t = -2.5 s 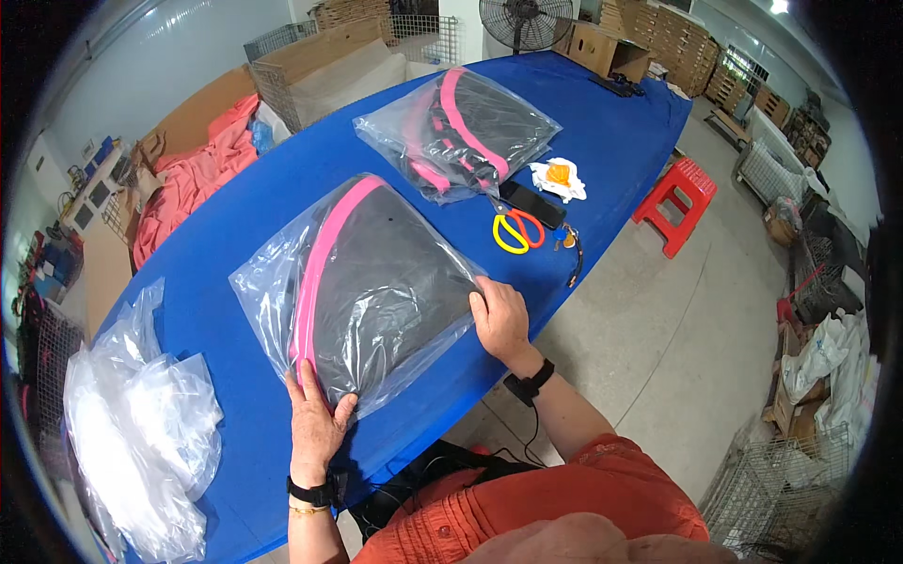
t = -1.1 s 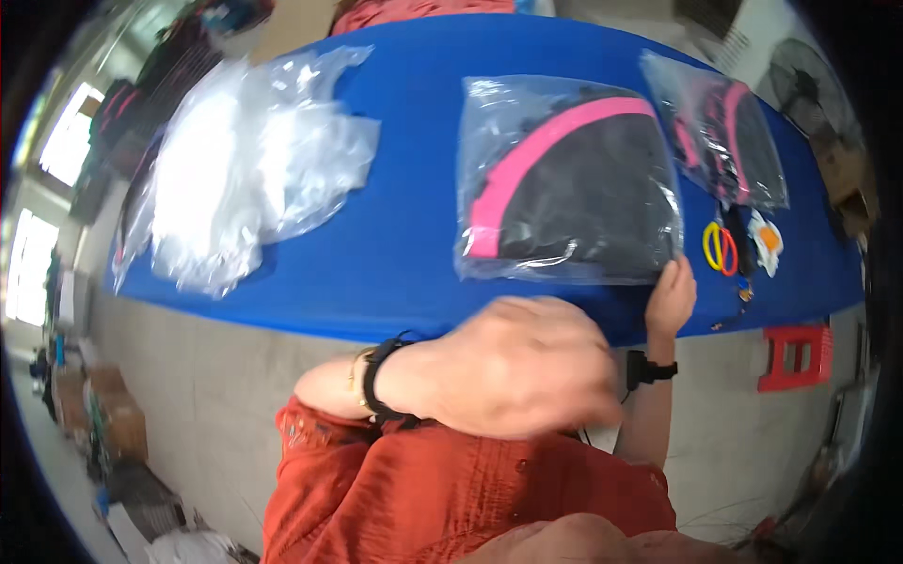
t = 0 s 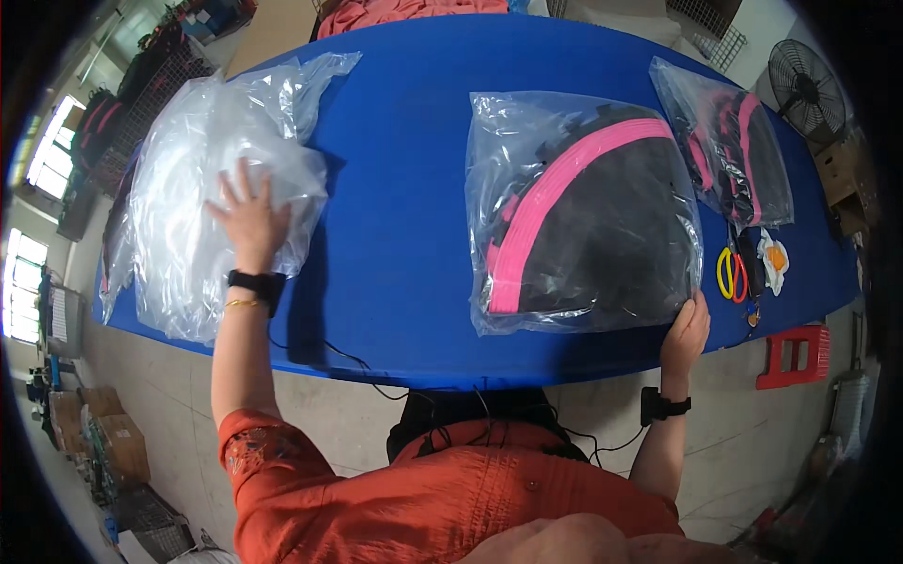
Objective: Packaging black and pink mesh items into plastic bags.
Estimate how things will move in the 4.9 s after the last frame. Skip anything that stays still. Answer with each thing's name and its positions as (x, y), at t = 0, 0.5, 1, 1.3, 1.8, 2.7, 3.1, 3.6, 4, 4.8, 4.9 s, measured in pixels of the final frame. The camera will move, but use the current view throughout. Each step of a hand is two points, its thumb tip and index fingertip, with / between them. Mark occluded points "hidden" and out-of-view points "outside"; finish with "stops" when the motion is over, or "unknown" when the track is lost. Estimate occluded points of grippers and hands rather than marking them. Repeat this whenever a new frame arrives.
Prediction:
black and pink mesh item in clear bag: (583, 214) (578, 214) (573, 214) (593, 221) (620, 232) (609, 246) (614, 247) (602, 243) (614, 250) (622, 249) (623, 248)
left hand: (285, 206)/(265, 172) (242, 231)/(213, 218) (233, 215)/(210, 194) (233, 220)/(226, 180) (345, 237)/(346, 217) outside outside outside (505, 366)/(539, 334) (495, 324)/(511, 288) (495, 324)/(510, 288)

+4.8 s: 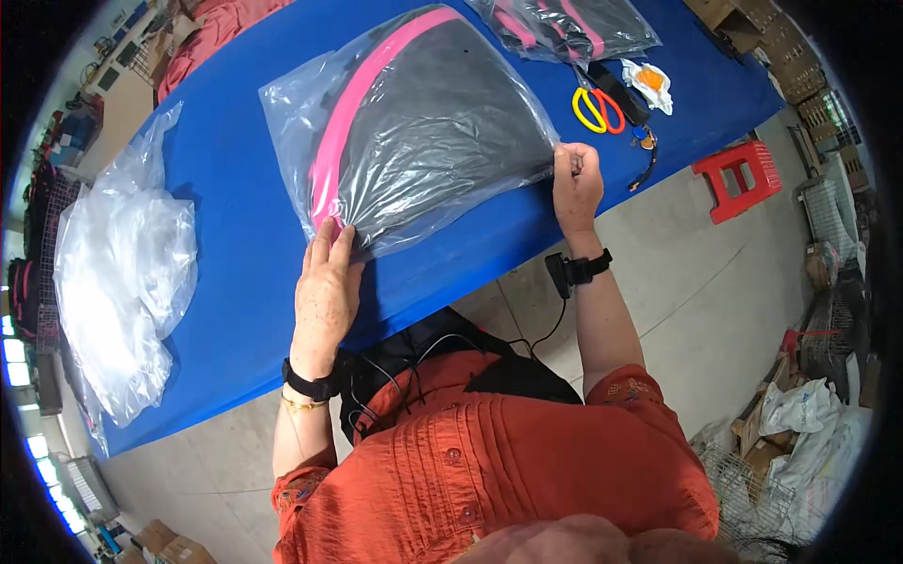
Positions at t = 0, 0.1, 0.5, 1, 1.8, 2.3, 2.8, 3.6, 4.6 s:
black and pink mesh item in clear bag: (412, 133) (413, 132) (415, 129) (414, 131) (385, 145) stops
left hand: (354, 266)/(349, 226) (354, 266)/(349, 226) (353, 264)/(348, 227) (353, 264)/(348, 226) (512, 527)/(486, 460) (503, 512)/(471, 449) (476, 552)/(469, 459) (550, 493)/(537, 424) (428, 442)/(435, 416)
right hand: (564, 149)/(564, 150) (568, 149)/(569, 149) (582, 150)/(587, 146) (579, 157)/(587, 150) (591, 124)/(589, 122) (593, 125)/(592, 121) (617, 129)/(627, 122) (590, 121)/(591, 116) (580, 127)/(583, 123)

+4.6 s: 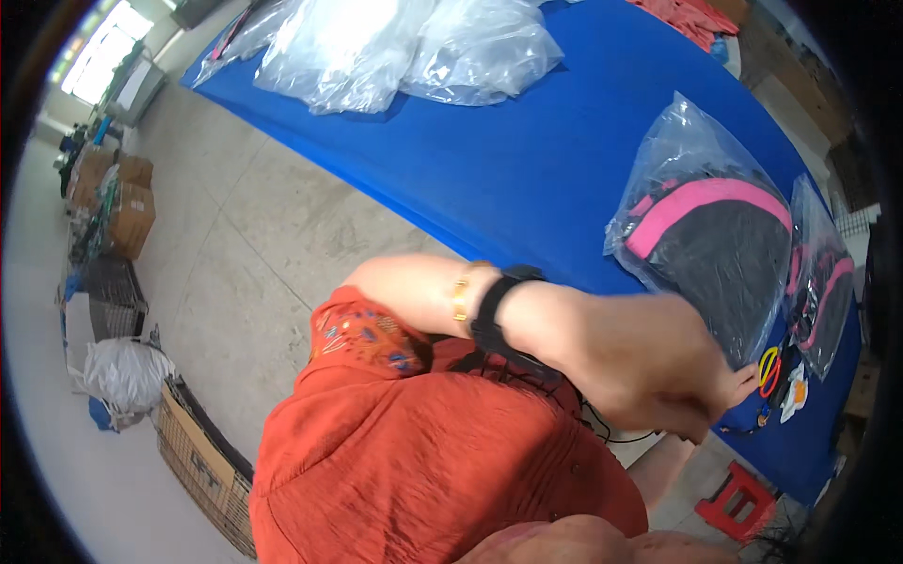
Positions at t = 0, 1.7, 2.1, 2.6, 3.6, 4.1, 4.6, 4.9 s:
left hand: (688, 453)/(674, 439) (562, 203)/(565, 174) (469, 176)/(456, 141) (482, 157)/(458, 125) (476, 151)/(470, 123) (462, 152)/(457, 128) (437, 160)/(425, 137) (435, 164)/(422, 140)
right hand: (753, 368)/(753, 367) (756, 372)/(756, 365) (735, 376)/(747, 365) (728, 373)/(744, 354) (724, 364)/(743, 345) (718, 367)/(739, 348) (707, 382)/(726, 359) (702, 382)/(720, 360)

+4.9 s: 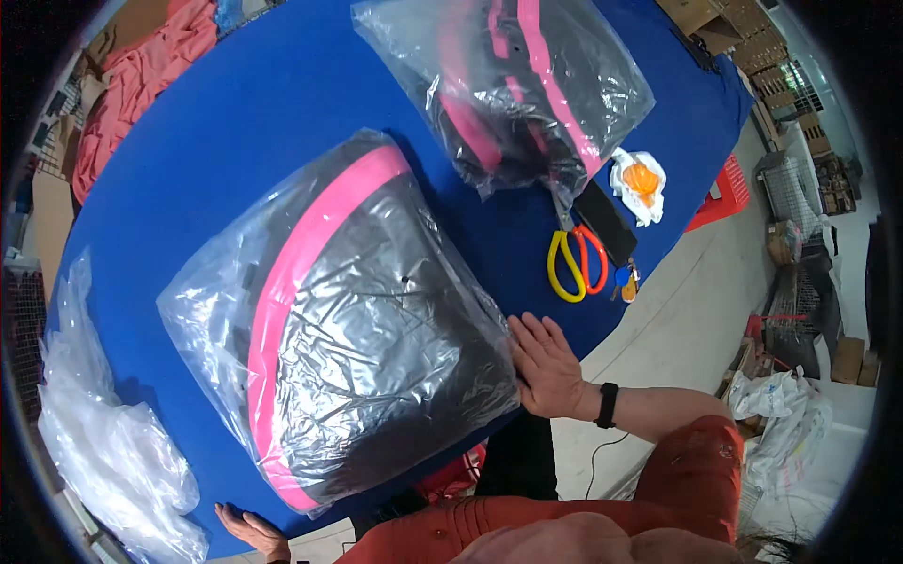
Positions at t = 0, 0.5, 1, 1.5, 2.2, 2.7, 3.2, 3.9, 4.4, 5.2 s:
black and pink mesh item in clear bag: (353, 331) (353, 331) (341, 330) (358, 334) (468, 314) (660, 214) (656, 155) (575, 53) (588, 39) (594, 40)
left hand: (243, 512)/(223, 505) (233, 476)/(233, 465) (294, 435)/(260, 422) (308, 440)/(315, 425) (387, 515)/(335, 475) (642, 359)/(614, 340) (663, 235)/(636, 217) (588, 53)/(568, 55) (587, 58)/(530, 67) (580, 365)/(541, 372)
right hand: (515, 376)/(507, 336) (520, 364)/(500, 341) (475, 343)/(481, 277) (460, 328)/(458, 301) (595, 297)/(562, 258) (708, 236)/(684, 216) (707, 188)/(686, 173) (641, 95)/(632, 96) (668, 140)/(660, 143) (663, 145)/(649, 141)

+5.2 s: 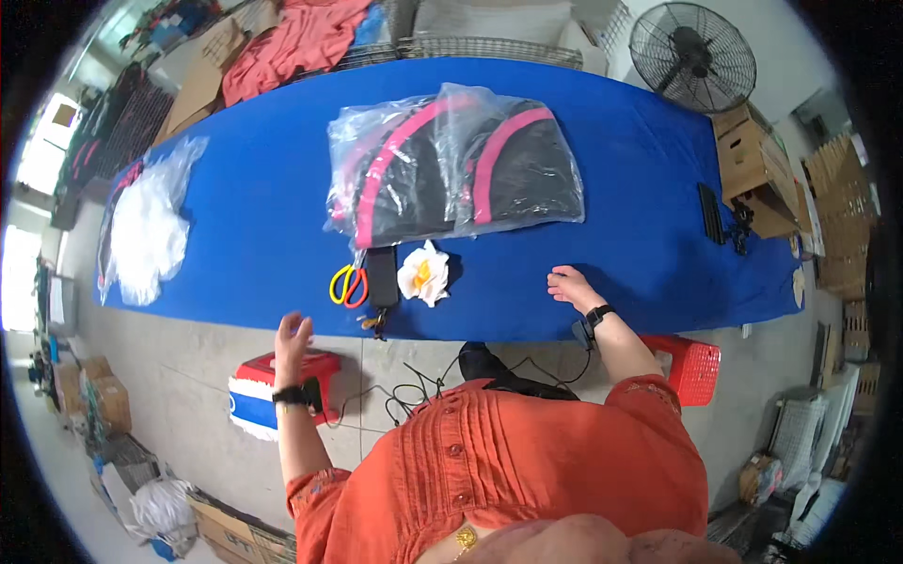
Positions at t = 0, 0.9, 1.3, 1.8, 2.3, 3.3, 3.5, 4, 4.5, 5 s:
peeled orange piece: (423, 274) (423, 274) (423, 274) (427, 269) (427, 272) (433, 266) (434, 265) (441, 263) (431, 268) (433, 269)
left hand: (308, 321)/(302, 315) (382, 540)/(381, 533) (377, 523)/(381, 519) (386, 520)/(390, 520) unknown
right hand: (546, 275)/(550, 270) (468, 272)/(471, 268) (439, 262)/(446, 261) (428, 279)/(438, 277) (435, 278)/(443, 272) (435, 287)/(444, 283) (433, 285)/(444, 278) (438, 282)/(448, 277) (429, 275)/(430, 280) (434, 275)/(431, 276)

